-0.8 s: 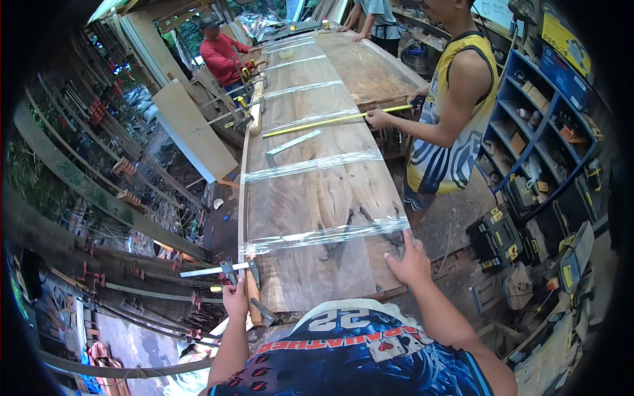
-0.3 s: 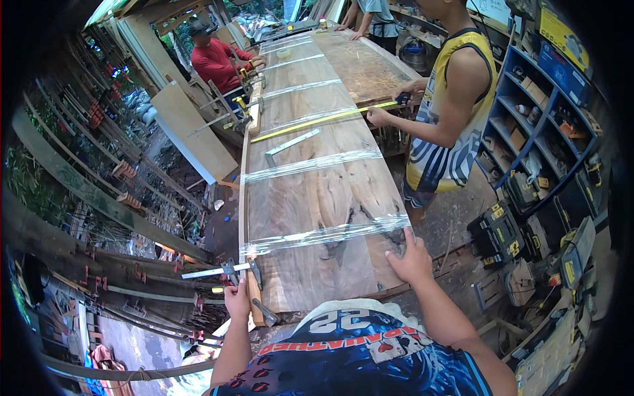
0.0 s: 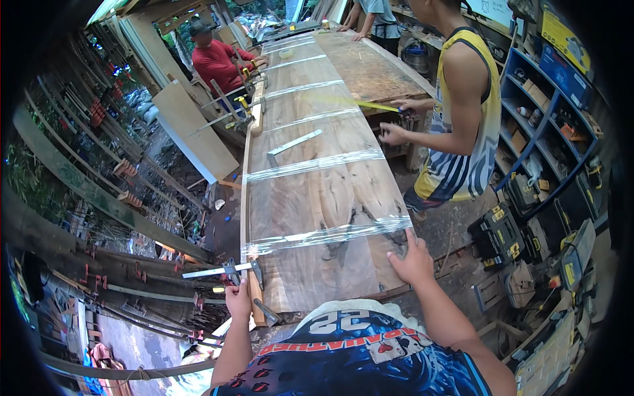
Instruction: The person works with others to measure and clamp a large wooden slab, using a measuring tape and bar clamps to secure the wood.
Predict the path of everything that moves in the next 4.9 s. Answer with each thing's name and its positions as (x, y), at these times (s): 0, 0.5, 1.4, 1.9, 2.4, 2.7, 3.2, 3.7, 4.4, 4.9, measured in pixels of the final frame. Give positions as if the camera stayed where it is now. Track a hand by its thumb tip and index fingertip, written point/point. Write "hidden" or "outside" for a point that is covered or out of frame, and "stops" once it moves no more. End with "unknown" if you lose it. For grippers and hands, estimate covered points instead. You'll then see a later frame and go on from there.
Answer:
left hand: (243, 280)/(240, 292) (243, 280)/(240, 292) (231, 279)/(232, 290) (227, 278)/(223, 286) (229, 277)/(230, 288) (231, 273)/(232, 284) (232, 276)/(232, 289) (238, 282)/(236, 294) (262, 284)/(245, 277) (270, 279)/(253, 274)
right hand: (390, 256)/(410, 229) (390, 257)/(410, 230) (457, 284)/(448, 290) (493, 286)/(477, 268) (403, 323)/(403, 321) (496, 243)/(489, 248) (450, 190)/(445, 193) (429, 176)/(430, 190) (394, 238)/(413, 223) (394, 234)/(410, 221)

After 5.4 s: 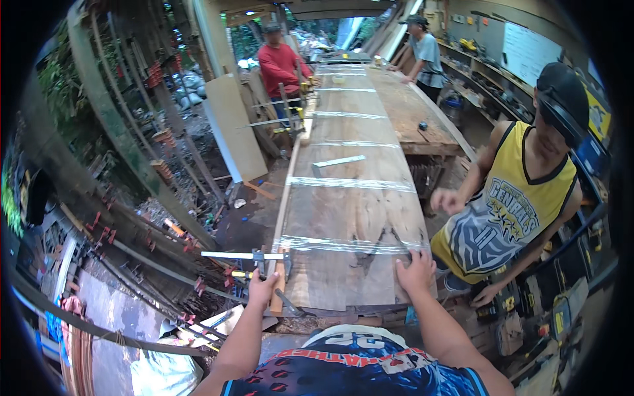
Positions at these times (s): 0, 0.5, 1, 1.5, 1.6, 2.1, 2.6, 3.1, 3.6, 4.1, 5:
left hand: (277, 274)/(265, 268) (284, 280)/(268, 273) (291, 284)/(274, 277) (298, 283)/(277, 276) (299, 284)/(278, 276) (299, 284)/(276, 275) (296, 285)/(275, 277) (294, 286)/(273, 277) (284, 288)/(268, 277) (264, 264)/(258, 253) (267, 214)/(258, 179)
right hand: (399, 263)/(412, 251) (405, 264)/(418, 254) (413, 264)/(425, 254) (423, 258)/(443, 249) (424, 258)/(444, 250) (430, 257)/(447, 252) unknown

